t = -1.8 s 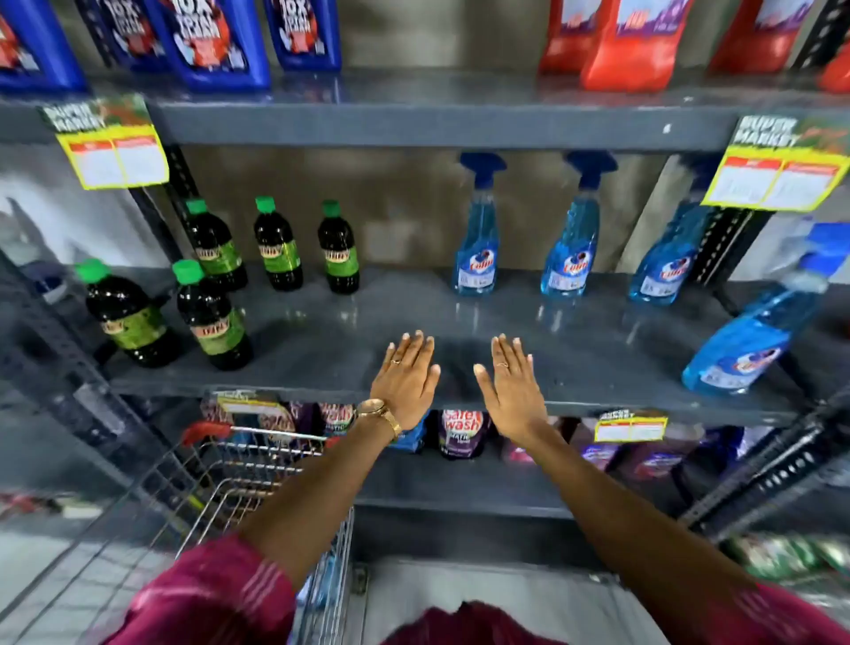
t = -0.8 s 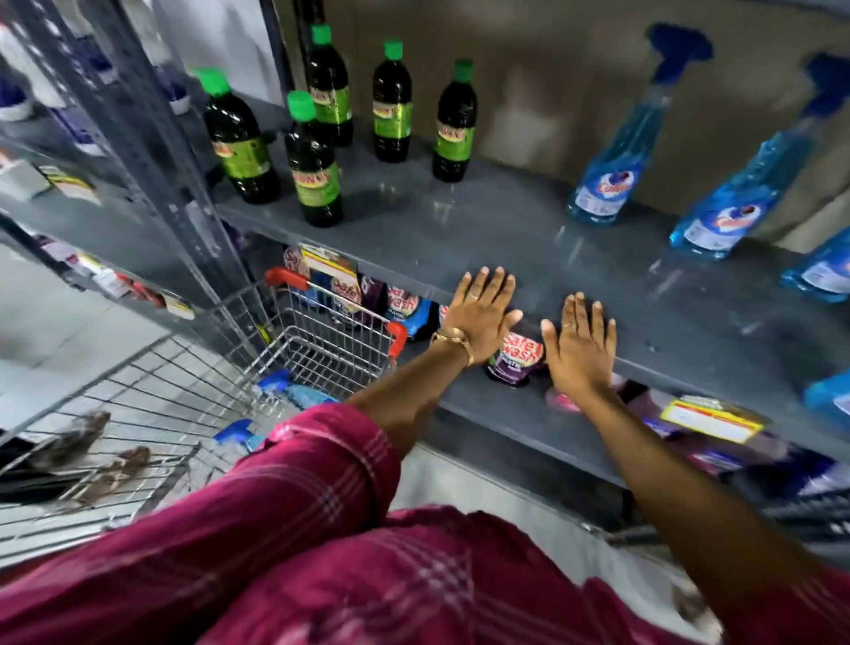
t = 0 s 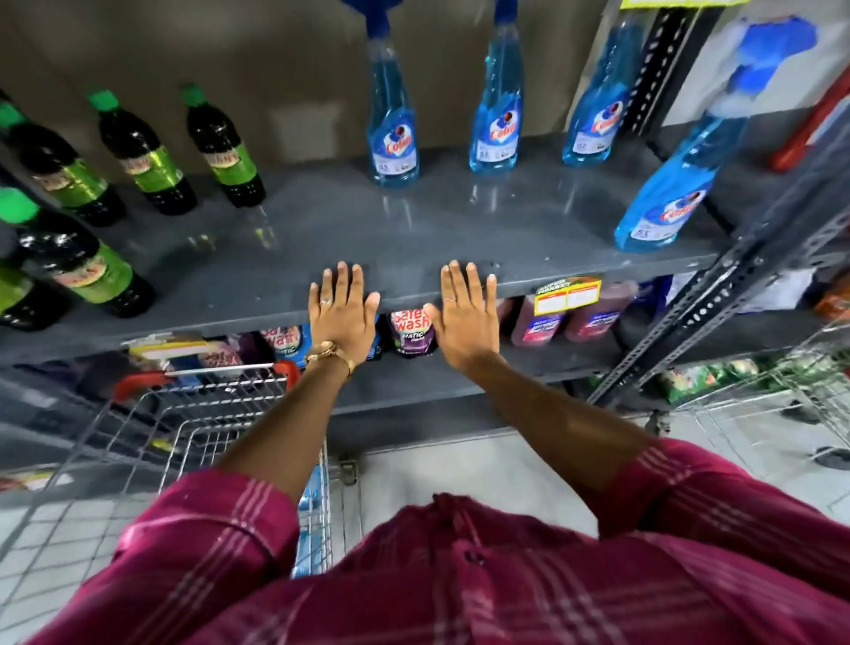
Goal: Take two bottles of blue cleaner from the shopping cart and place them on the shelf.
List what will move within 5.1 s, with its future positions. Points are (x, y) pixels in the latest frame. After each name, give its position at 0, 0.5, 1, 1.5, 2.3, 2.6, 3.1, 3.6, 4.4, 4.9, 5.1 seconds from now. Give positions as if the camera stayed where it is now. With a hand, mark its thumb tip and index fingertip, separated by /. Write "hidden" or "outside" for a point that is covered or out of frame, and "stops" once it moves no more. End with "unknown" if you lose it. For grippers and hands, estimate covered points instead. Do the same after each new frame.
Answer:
blue Colin spray bottle: (234, 482) (234, 482) (234, 482) (247, 476) (219, 326) (376, 197) (529, 197) (528, 199) (549, 229) stops
left hand: (370, 294)/(353, 267) (321, 391)/(293, 359) (271, 538)/(275, 556) (284, 481)/(272, 500) (233, 372)/(196, 345) (377, 246)/(352, 212) (542, 221)/(517, 198) (547, 220)/(523, 194) (283, 317)/(269, 307) (260, 565)/(251, 589) (281, 544)/(272, 574)
right hand: (432, 304)/(449, 268) (340, 352)/(333, 331) (230, 455)/(235, 462) (246, 442)/(252, 447) (238, 351)/(236, 322) (377, 209)/(378, 180) (547, 191)/(551, 173) (554, 199)/(557, 175) (308, 310)/(301, 314) (216, 493)/(219, 498) (218, 495)/(217, 499)

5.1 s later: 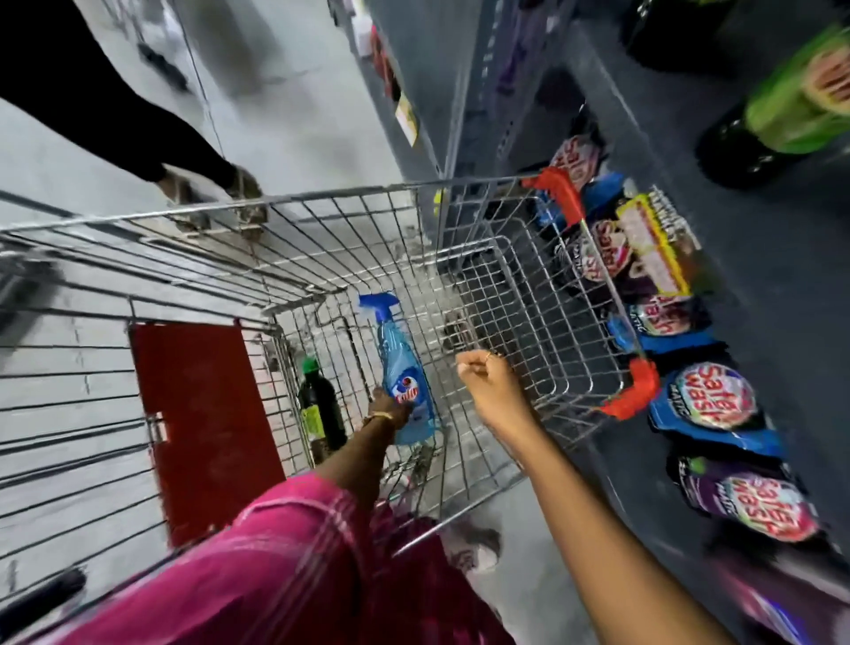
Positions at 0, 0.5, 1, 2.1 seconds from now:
blue Colin spray bottle: (404, 372) (413, 373) (816, 438) outside
left hand: (417, 407)/(388, 402) (413, 413)/(404, 405) (686, 505)/(651, 447) outside
right hand: (460, 368)/(453, 361) (473, 380)/(468, 371) (833, 535)/outside outside

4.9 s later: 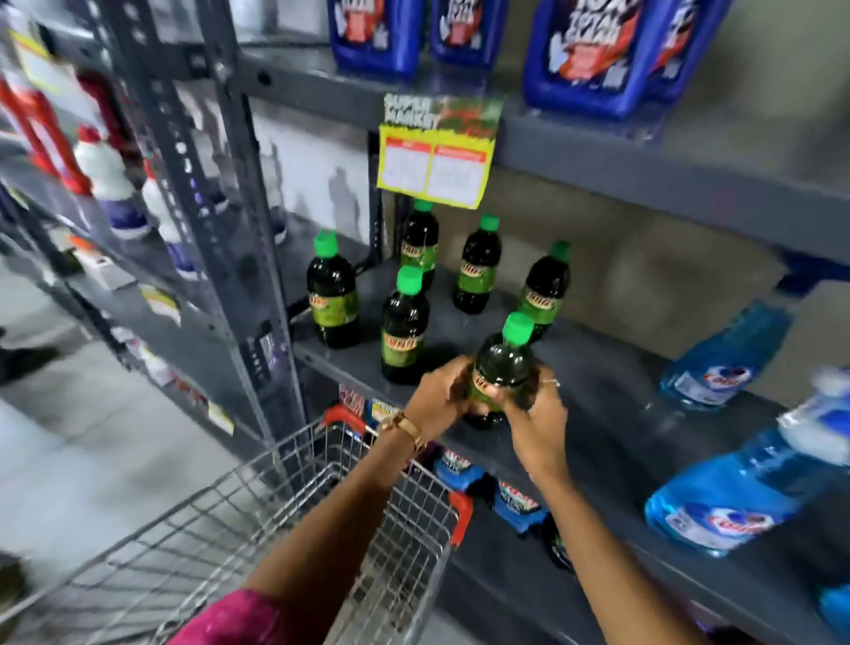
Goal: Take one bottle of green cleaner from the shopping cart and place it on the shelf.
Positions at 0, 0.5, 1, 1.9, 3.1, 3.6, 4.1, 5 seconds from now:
blue Colin spray bottle: (837, 605) (837, 605) (837, 605) (837, 605) (837, 605) (837, 605) outside outside
blue Colin spray bottle: (750, 489) (750, 489) (750, 489) (750, 489) (725, 467) (754, 476) stops
left hand: (483, 410)/(478, 366) (456, 407)/(453, 380) (456, 411)/(455, 378) (597, 520)/(573, 465) (655, 518)/(629, 465) (702, 596)/(671, 519) (841, 627)/(788, 570) outside/(801, 563)
right hand: (487, 388)/(515, 362) (477, 402)/(500, 374) (471, 415)/(495, 387) (696, 540)/(730, 523) (690, 527)/(727, 502) (814, 609)/(821, 593) outside outside

